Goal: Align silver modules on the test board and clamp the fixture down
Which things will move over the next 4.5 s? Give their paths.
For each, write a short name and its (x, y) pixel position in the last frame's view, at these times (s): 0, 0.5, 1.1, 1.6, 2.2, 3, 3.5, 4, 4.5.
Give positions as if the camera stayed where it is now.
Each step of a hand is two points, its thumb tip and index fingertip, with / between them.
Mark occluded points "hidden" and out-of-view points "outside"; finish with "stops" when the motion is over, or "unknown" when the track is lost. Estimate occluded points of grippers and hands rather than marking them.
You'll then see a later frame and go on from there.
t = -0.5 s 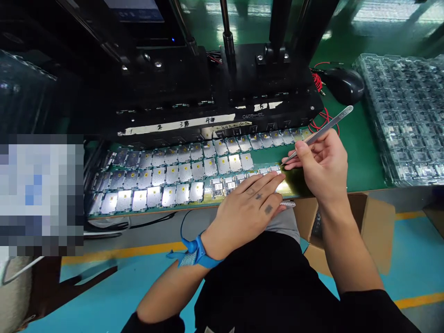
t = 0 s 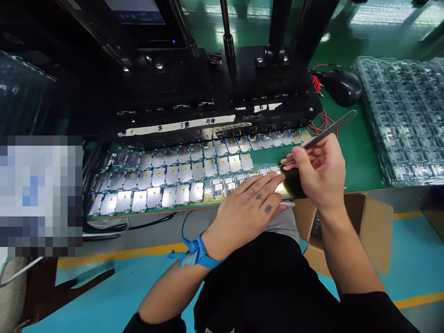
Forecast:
metal tweezers: (321, 137) (328, 164) (329, 162) (353, 159) (443, 130) (422, 107) hidden hidden hidden
white label sheet: (287, 204) (287, 204) (287, 204) (285, 203) (337, 196) (342, 128) stops
left hand: (286, 207)/(277, 199) (285, 207)/(278, 198) (286, 206)/(278, 199) (284, 208)/(279, 202) (280, 204)/(279, 193) (279, 201)/(282, 199) (267, 191)/(271, 176) (268, 181)/(275, 168) (271, 181)/(272, 168)
right hand: (290, 151)/(298, 149) (292, 168)/(299, 163) (293, 167)/(299, 162) (330, 162)/(326, 165) (351, 144)/(383, 154) (414, 113)/(423, 115) (291, 183)/(284, 169) (288, 175)/(276, 172) (280, 176)/(272, 171)

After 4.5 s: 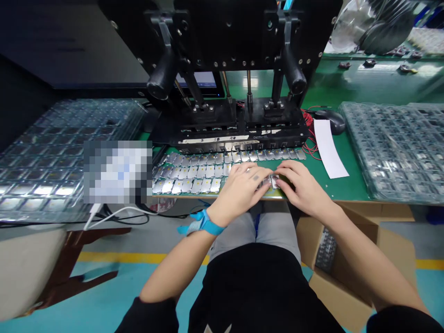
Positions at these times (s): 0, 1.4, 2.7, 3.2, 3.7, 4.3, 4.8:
silver module: (275, 180) hidden (263, 180) (268, 178) stops
silver module: hidden (250, 173) (256, 182) hidden hidden hidden hidden
silver module: hidden hidden (246, 182) (239, 180) (231, 178) (236, 183) (245, 180)
silver module: hidden hidden (237, 183) (232, 188) (230, 187) (227, 185) (243, 181)
left hand: (270, 183)/(271, 174) (240, 176)/(249, 164) (228, 190)/(231, 181) (225, 195)/(230, 184) (224, 182)/(232, 173) (223, 190)/(228, 183) (220, 199)/(225, 191)
right hand: (277, 180)/(271, 176) (257, 175)/(254, 176) (270, 191)/(263, 183) (236, 197)/(233, 186) (234, 182)/(233, 183) (241, 191)/(238, 188) (243, 197)/(240, 187)

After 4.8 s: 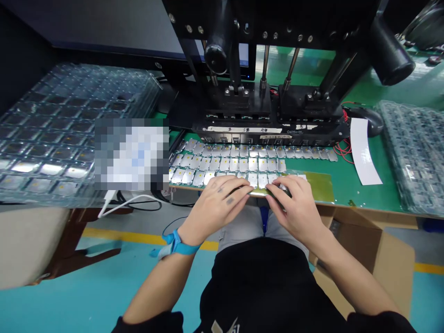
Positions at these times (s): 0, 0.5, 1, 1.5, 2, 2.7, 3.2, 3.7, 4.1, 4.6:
metal tweezers: hidden hidden hidden hidden hidden hidden (354, 174) (316, 188) stops
left hand: (245, 196)/(253, 189) (244, 197)/(254, 187) (262, 201)/(272, 187) (263, 200)/(271, 187) (259, 200)/(272, 188) (256, 200)/(269, 193) (260, 204)/(275, 197) stops
right hand: (270, 197)/(267, 186) (274, 199)/(271, 187) (274, 202)/(272, 186) (287, 199)/(285, 186) (311, 197)/(304, 184) unknown

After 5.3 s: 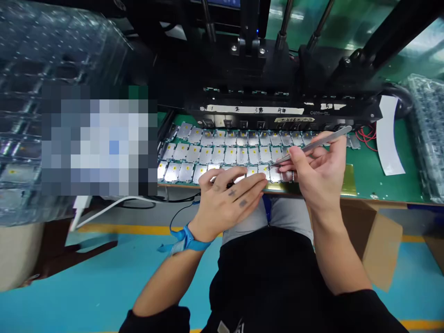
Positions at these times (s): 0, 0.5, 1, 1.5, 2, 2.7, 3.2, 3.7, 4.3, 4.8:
metal tweezers: (311, 147) (309, 147) (309, 148) (347, 188) (345, 191) (346, 190) (335, 153) (328, 152) (326, 151) (359, 172)
left hand: (258, 190)/(271, 181) (258, 188)/(268, 181) (258, 189)/(269, 181) (257, 192)/(275, 181) (268, 194)/(287, 181) (269, 192)/(282, 182) (269, 193)/(279, 183) (270, 193)/(281, 183) (270, 192)/(280, 183) (267, 193)/(285, 182)
right hand: (288, 147)/(311, 144) (288, 147)/(308, 139) (286, 149)/(308, 143) (320, 182)/(352, 183) (317, 188)/(349, 188) (319, 185)/(353, 188) (308, 151)/(339, 150) (303, 150)/(332, 149) (300, 152)/(326, 148) (324, 166)/(357, 169)

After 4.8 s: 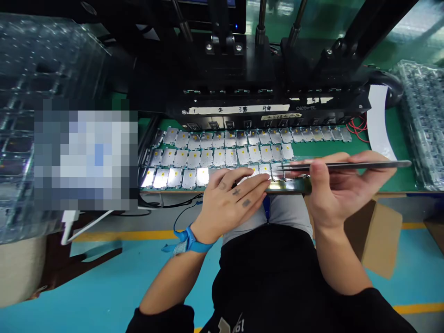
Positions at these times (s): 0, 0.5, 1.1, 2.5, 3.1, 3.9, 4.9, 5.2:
metal tweezers: (345, 166) (332, 183) (334, 182) (327, 150) (329, 152) (336, 185) (331, 178) (331, 179)
left hand: (260, 192)/(275, 181) (269, 189)/(283, 179) (269, 189)/(282, 175) (271, 189)/(281, 180) (271, 190)/(281, 179) (269, 195)/(278, 190) (271, 197)/(279, 192) (272, 198)/(279, 192)
right hand: (310, 162)/(344, 163) (305, 182)/(337, 180) (307, 180)/(339, 180) (303, 149)/(332, 146) (304, 151)/(335, 148) (306, 184)/(339, 182) (302, 179)/(333, 176) (302, 180)/(333, 176)

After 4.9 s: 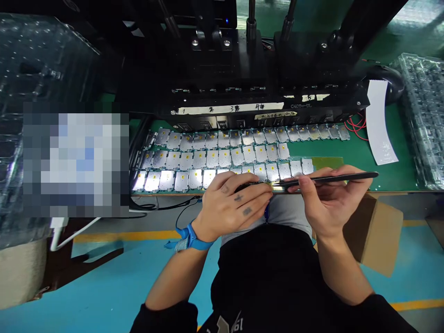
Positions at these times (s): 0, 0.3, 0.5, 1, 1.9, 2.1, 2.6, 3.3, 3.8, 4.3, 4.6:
metal tweezers: (327, 179) (327, 181) (328, 181) (329, 181) (338, 150) (338, 150) (337, 150) (352, 154) (335, 184) (339, 186) (340, 187)
left hand: (267, 199)/(274, 193) (267, 199)/(274, 194) (266, 200)/(275, 194) (267, 199)/(274, 194) (282, 200)/(290, 185) (281, 199)/(290, 183) (282, 197)/(289, 182) (281, 197)/(289, 183) (274, 197)/(276, 200) stops
right hand: (298, 180)/(329, 177) (297, 181)/(329, 177) (297, 181)/(330, 178) (299, 180)/(331, 180) (318, 146)/(347, 145) (317, 146)/(347, 145) (315, 147)/(345, 145) (330, 150)/(362, 152) (309, 184)/(342, 183) stops

